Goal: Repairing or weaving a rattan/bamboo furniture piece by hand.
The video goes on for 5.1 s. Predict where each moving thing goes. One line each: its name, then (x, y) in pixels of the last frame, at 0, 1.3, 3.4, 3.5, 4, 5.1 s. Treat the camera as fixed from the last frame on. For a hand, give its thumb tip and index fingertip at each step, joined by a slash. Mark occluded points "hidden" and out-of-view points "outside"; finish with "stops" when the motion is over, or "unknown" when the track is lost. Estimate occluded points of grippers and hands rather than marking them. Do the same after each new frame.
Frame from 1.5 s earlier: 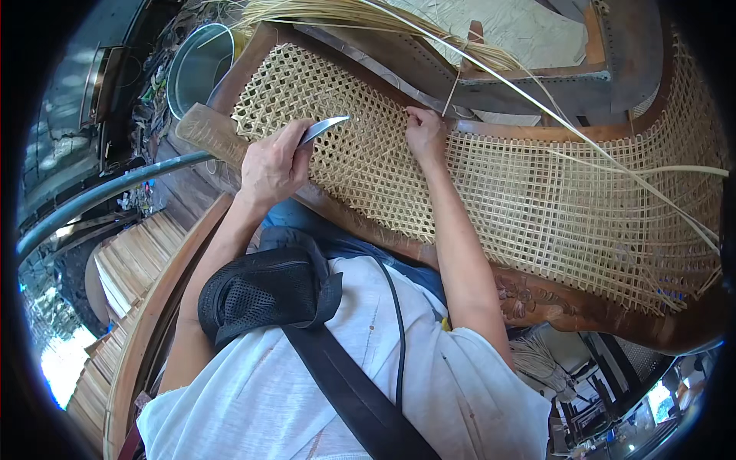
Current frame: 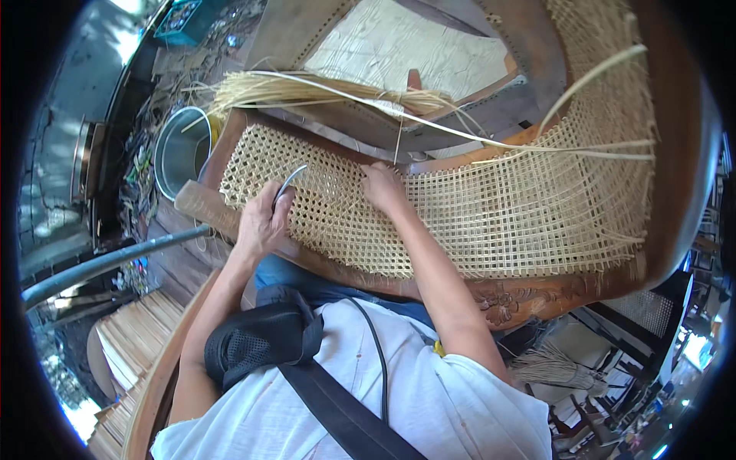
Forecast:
curved metal knife: (284, 186) (305, 181) (362, 142) (359, 139) (495, 344) (133, 153)
tied bundle of rattan strips: (331, 92) (301, 184) (337, 138) (329, 133) stops
long single rattan strip: hidden hidden (537, 283) (533, 294) (521, 388) (495, 306)
left hand: (292, 194)/(290, 190) (298, 189)/(315, 174) (350, 149)/(371, 138) (346, 146)/(368, 133) (499, 348)/(530, 336) (138, 170)/(131, 165)
right hand: (364, 181)/(364, 164) (408, 273)/(406, 256) (610, 433)/(612, 429) outside/(604, 458) (532, 410)/(531, 400) (606, 334)/(608, 337)

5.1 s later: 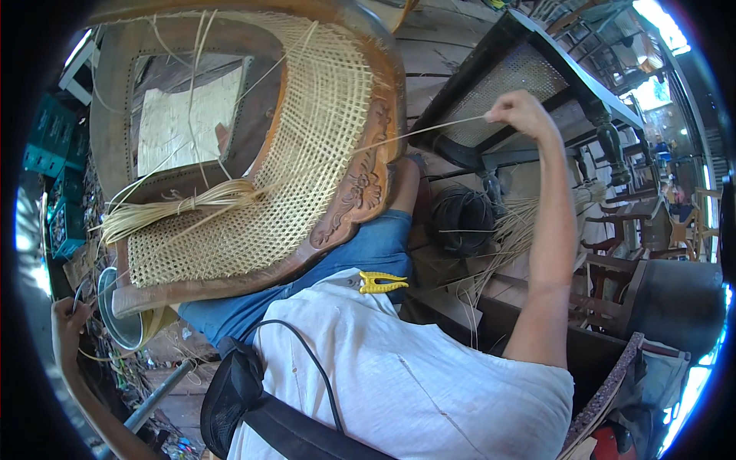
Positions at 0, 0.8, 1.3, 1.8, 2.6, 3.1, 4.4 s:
curved metal knife: (76, 299) (301, 224) (262, 252) (224, 276) (176, 199) (279, 243) (290, 229)
long single rattan strip: (299, 176) (330, 230) (344, 217) (362, 213) (376, 210) (355, 224) (357, 192)
yellow-handled shears: (373, 282) (373, 282) (373, 282) (373, 282) (373, 282) (373, 282) (393, 286)
left hand: (84, 309)/(79, 309) (317, 245)/(320, 246) (269, 265)/(267, 271) (227, 287)/(221, 290) (182, 195)/(180, 197) (288, 253)/(291, 256) (306, 236)/(310, 236)
right hand: (491, 117)/(499, 119) (345, 212)/(337, 212) (433, 168)/(425, 166) (499, 148)/(499, 144) (429, 216)/(424, 212) (416, 207)/(414, 205) (390, 261)/(396, 239)

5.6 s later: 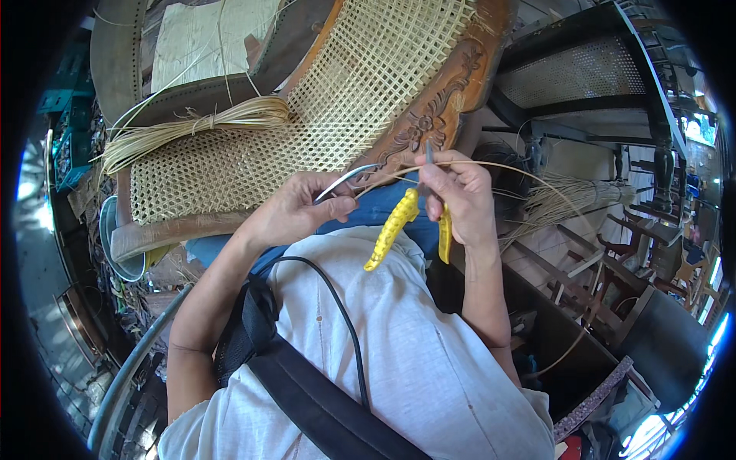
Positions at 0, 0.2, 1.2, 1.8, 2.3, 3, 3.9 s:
curved metal knife: (338, 183) (346, 172) (298, 216) (256, 229) (356, 163) (379, 180) (379, 164)
long single rattan strip: (397, 174) (391, 175) (383, 176) (386, 171) (428, 164) (438, 174) (412, 172)
yellow-handled shears: (423, 208) (414, 209) (429, 193) (475, 173) (468, 178) (408, 224) (418, 214)
left hand: (358, 206)/(361, 204) (366, 191)/(365, 194) (304, 226)/(309, 222) (271, 236)/(269, 217) (380, 188)/(380, 188) (390, 201)/(390, 202) (395, 183)/(395, 182)
right hand: (422, 169)/(413, 161) (412, 172)/(401, 165) (432, 158)/(426, 148) (488, 138)/(482, 138) (486, 145)/(479, 145) (404, 189)/(400, 191) (419, 181)/(417, 181)

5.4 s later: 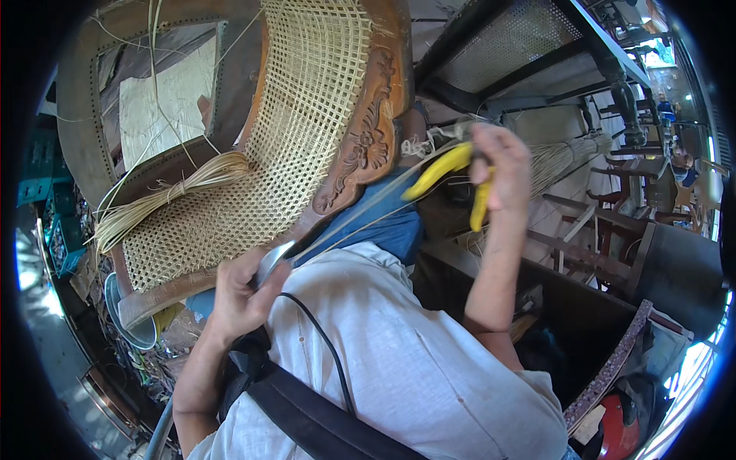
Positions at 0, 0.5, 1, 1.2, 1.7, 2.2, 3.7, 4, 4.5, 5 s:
curved metal knife: (270, 262) (111, 168) (293, 203) (174, 194) (234, 185) (319, 177) (131, 238) (143, 226) (235, 191) (284, 199)
long single rattan strip: (368, 205) (328, 247) (314, 216) (349, 180) (357, 162) (387, 158) (409, 147) (360, 134) (323, 138) (340, 173)
yellow-handled shears: (468, 164) (452, 241) (366, 261) (427, 217) (520, 174) (479, 184) (573, 156) (568, 169) (394, 243) (397, 192)
left hand: (277, 271)/(276, 276) (140, 175)/(147, 161) (306, 216)/(305, 210) (181, 207)/(183, 199) (58, 297)/(50, 295) (329, 188)/(335, 167) (138, 249)/(138, 245) (149, 234)/(150, 222) (254, 206)/(257, 200) (288, 211)/(286, 211)
right hand: (483, 134)/(475, 130) (432, 219)/(434, 219) (331, 223)/(333, 212) (404, 180)/(404, 178) (502, 143)/(507, 144) (454, 147)/(457, 146) (596, 127)/(597, 135) (585, 142)/(603, 129) (374, 220)/(359, 204) (403, 131)/(380, 142)

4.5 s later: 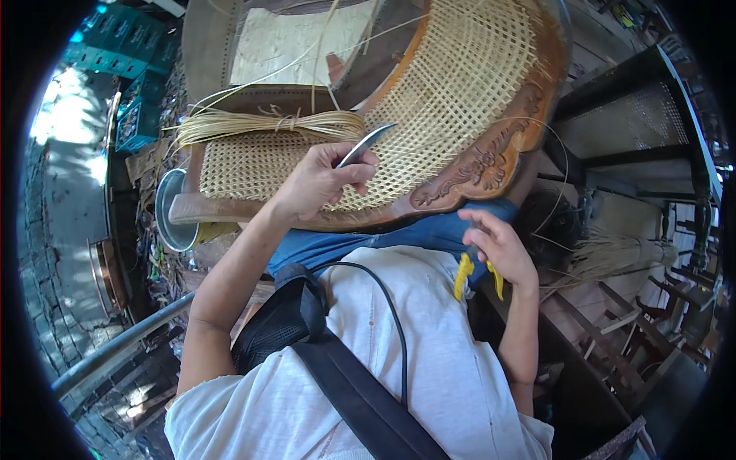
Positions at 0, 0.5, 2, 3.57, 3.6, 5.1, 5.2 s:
curved metal knife: (359, 148) (400, 178) (299, 218) (282, 205) (280, 203) (307, 220) (317, 206)
long single rattan strip: (460, 140) (465, 178) (430, 205) (442, 191) (441, 189) (449, 206) (448, 198)
yellow-handled shears: (476, 262) (509, 218) (506, 222) (536, 212) (527, 212) (532, 224) (529, 222)
left hand: (372, 170)/(375, 166) (400, 190)/(395, 189) (305, 243)/(302, 239) (298, 220)/(297, 220) (293, 216)/(292, 216) (321, 242)/(324, 242) (322, 225)/(321, 224)
right hand: (469, 234)/(460, 214) (534, 167)/(510, 167) (519, 186)/(510, 180) (537, 180)/(532, 178) (539, 179)/(533, 174) (547, 190)/(540, 179) (539, 190)/(536, 180)

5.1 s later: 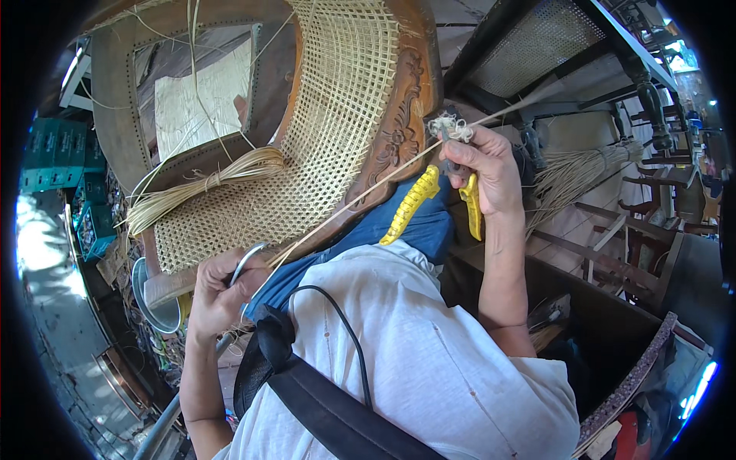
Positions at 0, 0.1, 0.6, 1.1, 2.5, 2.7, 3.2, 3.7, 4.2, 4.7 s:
curved metal knife: (243, 263) (251, 247) (281, 133) (364, 171) (258, 199) (264, 197) (255, 225) (208, 287) (191, 314) (192, 321)
long single rattan strip: (357, 200) (357, 193) (377, 179) (410, 161) (242, 279) (246, 282) (283, 214) (241, 223) (225, 223) (224, 240)
yellow-handled shears: (445, 183) (440, 182) (414, 206) (397, 223) (467, 230) (458, 232) (436, 237) (409, 242) stops
left hand: (262, 278)/(265, 277) (261, 262)/(262, 262) (289, 140)/(290, 138) (377, 189)/(380, 189) (269, 205)/(273, 203) (274, 208)/(277, 206) (266, 233)/(275, 240) (216, 292)/(221, 297) (196, 324)/(200, 317) (202, 324)/(207, 327)
right hand: (452, 142)/(443, 135) (444, 147)/(440, 138) (416, 169)/(411, 160) (391, 188)/(386, 186) (450, 199)/(455, 177) (391, 256)/(382, 224) (287, 202)/(280, 203) (274, 128)/(272, 139) (271, 115)/(265, 124) (281, 109)/(274, 115)

